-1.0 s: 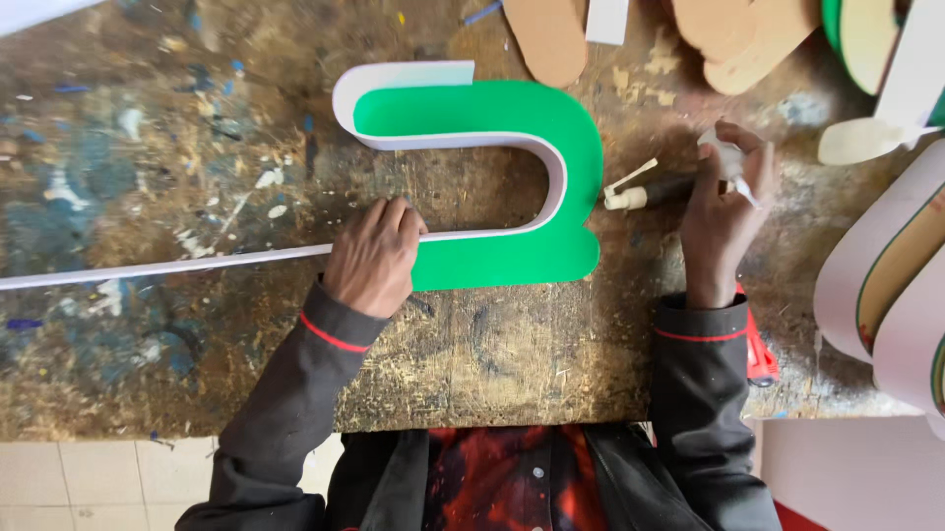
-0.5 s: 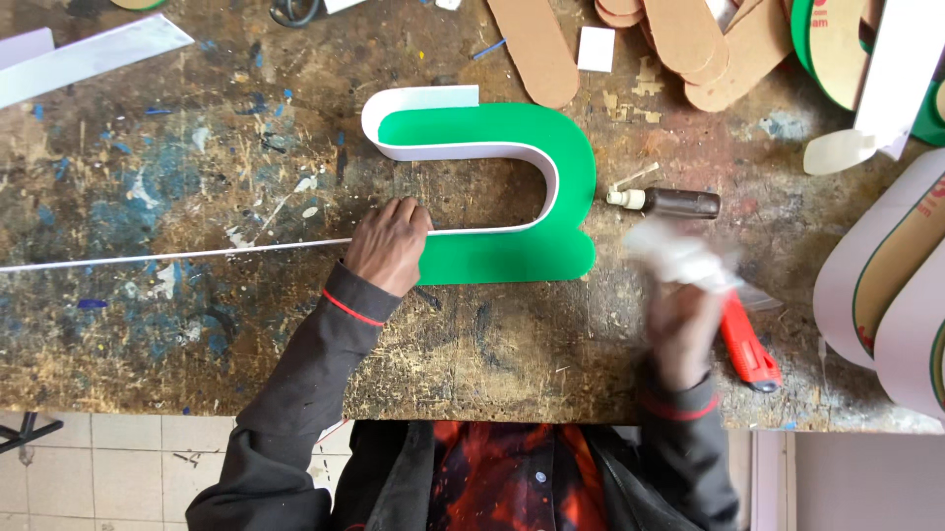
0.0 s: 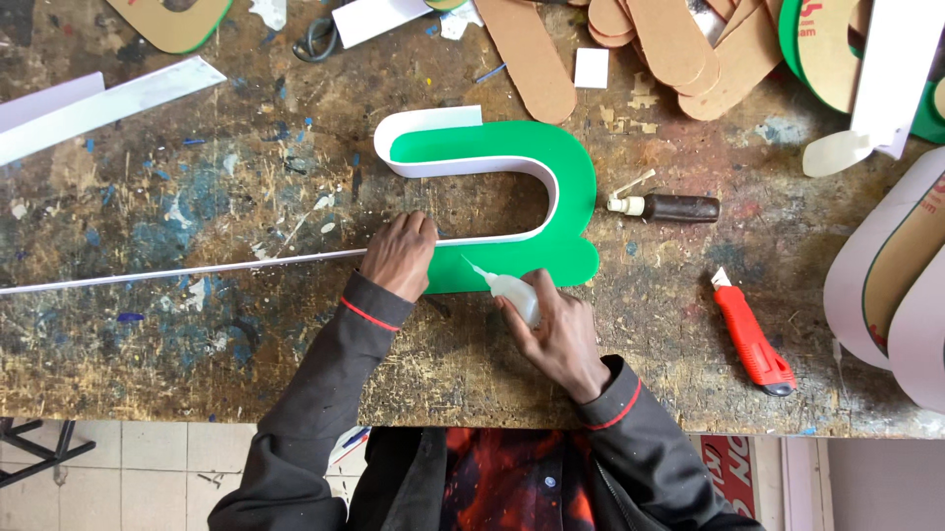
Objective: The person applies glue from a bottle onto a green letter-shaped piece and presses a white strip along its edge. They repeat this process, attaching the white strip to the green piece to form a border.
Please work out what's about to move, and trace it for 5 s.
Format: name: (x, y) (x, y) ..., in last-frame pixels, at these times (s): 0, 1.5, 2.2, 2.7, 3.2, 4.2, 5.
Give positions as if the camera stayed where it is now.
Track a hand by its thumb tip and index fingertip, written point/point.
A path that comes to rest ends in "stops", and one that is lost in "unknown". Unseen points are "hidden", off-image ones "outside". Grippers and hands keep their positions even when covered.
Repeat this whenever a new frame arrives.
small white glue bottle: (512, 294) (549, 287) (722, 150) (665, 139) stops
left hand: (415, 262)/(425, 240) (416, 255)/(429, 239) (425, 250)/(430, 242) (422, 234)/(424, 247) (427, 236)/(428, 239) (434, 235)/(431, 235) (432, 251)/(442, 246)
right hand: (500, 306)/(522, 288) (533, 291)/(556, 284) (705, 154)/(733, 122) (709, 155)/(709, 145) (500, 260)/(515, 230) (494, 226)/(480, 222) (491, 230)/(491, 231)

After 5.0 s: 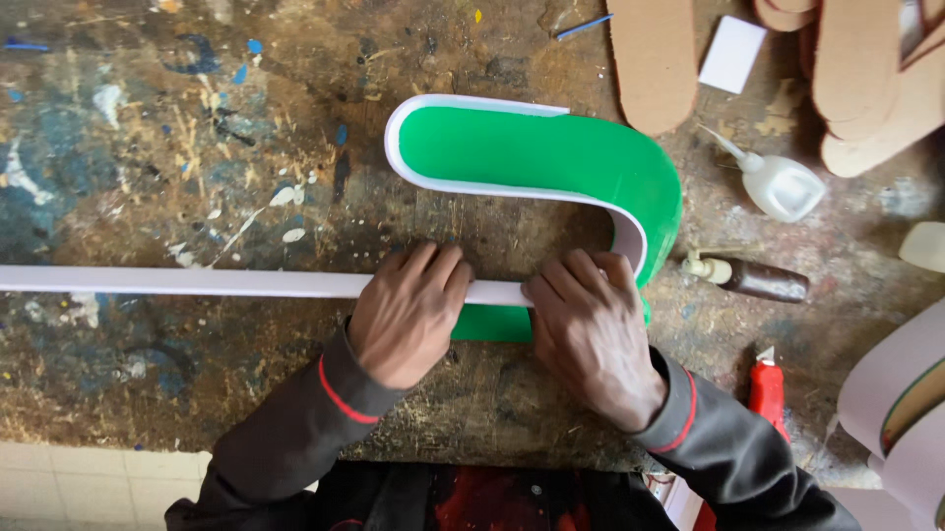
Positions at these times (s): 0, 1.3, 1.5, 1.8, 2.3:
long white border strip: (484, 292) (433, 291) (424, 289) (430, 288) (435, 283)
left hand: (441, 288)/(455, 281) (419, 292)/(411, 274) (389, 287)/(384, 276) (396, 288)/(397, 272) (396, 273)/(401, 259)
right hand: (539, 301)/(539, 304) (521, 298)/(514, 297) stops

